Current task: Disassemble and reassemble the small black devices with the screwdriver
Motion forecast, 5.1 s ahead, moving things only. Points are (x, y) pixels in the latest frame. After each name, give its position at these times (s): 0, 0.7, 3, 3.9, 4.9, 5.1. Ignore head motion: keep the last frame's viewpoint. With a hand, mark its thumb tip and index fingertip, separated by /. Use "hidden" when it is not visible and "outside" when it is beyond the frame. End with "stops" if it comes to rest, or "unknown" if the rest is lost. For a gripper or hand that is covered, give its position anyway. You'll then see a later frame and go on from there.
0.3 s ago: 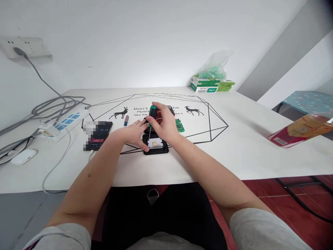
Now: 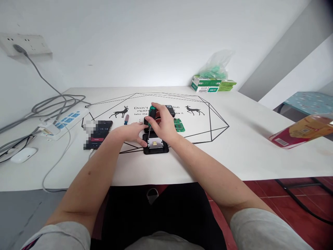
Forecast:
right hand: (146, 117)/(148, 104) (145, 119)/(146, 106) (152, 118)/(152, 108) (150, 119)/(152, 109) (152, 118)/(155, 109) (155, 116)/(150, 107)

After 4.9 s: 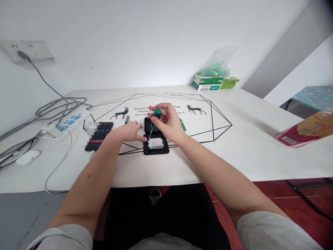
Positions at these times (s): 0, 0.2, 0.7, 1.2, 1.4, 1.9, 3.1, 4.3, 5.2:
green and black screwdriver: (155, 120) (155, 120) (154, 120) (154, 119) (152, 120) (154, 120) (155, 119) (154, 118) (159, 113)
left hand: (147, 140)/(143, 131) (147, 140)/(142, 130) (147, 140)/(142, 131) (147, 140)/(142, 130) (147, 140)/(142, 130) (147, 140)/(142, 129) (146, 140)/(139, 121) (146, 139)/(141, 124) (149, 133)/(145, 134)
right hand: (151, 118)/(155, 109) (155, 117)/(150, 108) (157, 113)/(151, 110) (150, 119)/(151, 108) (154, 116)/(148, 107) (149, 120)/(153, 109) (150, 119)/(152, 108) (153, 117)/(153, 105) (157, 112)/(163, 99)

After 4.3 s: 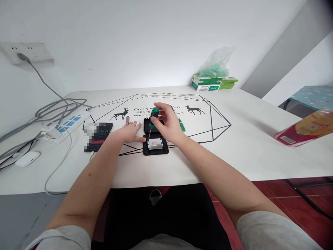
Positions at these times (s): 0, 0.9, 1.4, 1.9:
green and black screwdriver: (153, 119) (158, 113) (158, 114) (152, 123)
left hand: (146, 140)/(141, 124) (149, 134)/(145, 135) (136, 121)/(138, 116) unknown
right hand: (153, 118)/(152, 106) (156, 112)/(162, 99) (156, 114)/(160, 102) (151, 123)/(150, 111)

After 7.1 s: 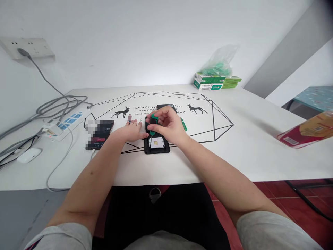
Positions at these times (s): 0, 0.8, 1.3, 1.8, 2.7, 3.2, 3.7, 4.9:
green and black screwdriver: (153, 126) (155, 125) (152, 126) (154, 123) (154, 124) (154, 123) (162, 113) (167, 116)
right hand: (149, 126)/(153, 117) (149, 124)/(156, 115) (158, 116)/(148, 116) (154, 118)/(153, 112) (152, 123)/(151, 112) (152, 121)/(149, 111) (159, 111)/(164, 101) (163, 112)/(164, 103)

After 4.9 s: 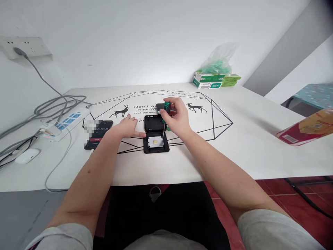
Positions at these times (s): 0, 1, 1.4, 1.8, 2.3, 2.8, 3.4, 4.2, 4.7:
right hand: (162, 111)/(162, 102) (168, 109)/(162, 107) (166, 107)/(164, 110) (163, 111)/(162, 108) (165, 107)/(164, 108) (163, 111)/(160, 107) (159, 115)/(166, 106) (158, 115)/(167, 105) (165, 108)/(160, 105)

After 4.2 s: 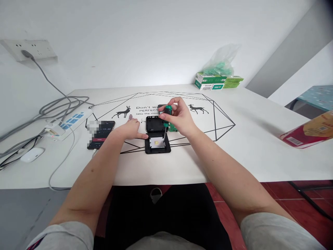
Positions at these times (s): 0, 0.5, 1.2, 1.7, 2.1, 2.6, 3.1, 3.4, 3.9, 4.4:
green and black screwdriver: (167, 118) (164, 119) (170, 111) (169, 112) (171, 110) (178, 110) (184, 114) (188, 117) (194, 122) (194, 122)
silver metal plate with yellow pad: (158, 142) (158, 142) (158, 142) (158, 142) (158, 142) (158, 142) (158, 142) (158, 142) (156, 142) (164, 135)
left hand: (149, 137)/(139, 125) (148, 137)/(139, 125) (147, 134)/(140, 123) (153, 132)/(152, 132) (144, 124)/(144, 127) (140, 121)/(141, 123) (142, 122)/(143, 126) (140, 120)/(143, 119) (144, 121)/(144, 123) (148, 124)/(148, 124)
right hand: (160, 116)/(169, 106) (166, 109)/(162, 107) (167, 105)/(177, 100) (166, 106)/(177, 102) (169, 104)/(180, 99) (174, 101)/(180, 98) (188, 119)/(189, 116) (168, 124)/(167, 123) (158, 149)/(154, 143) (168, 141)/(168, 137)

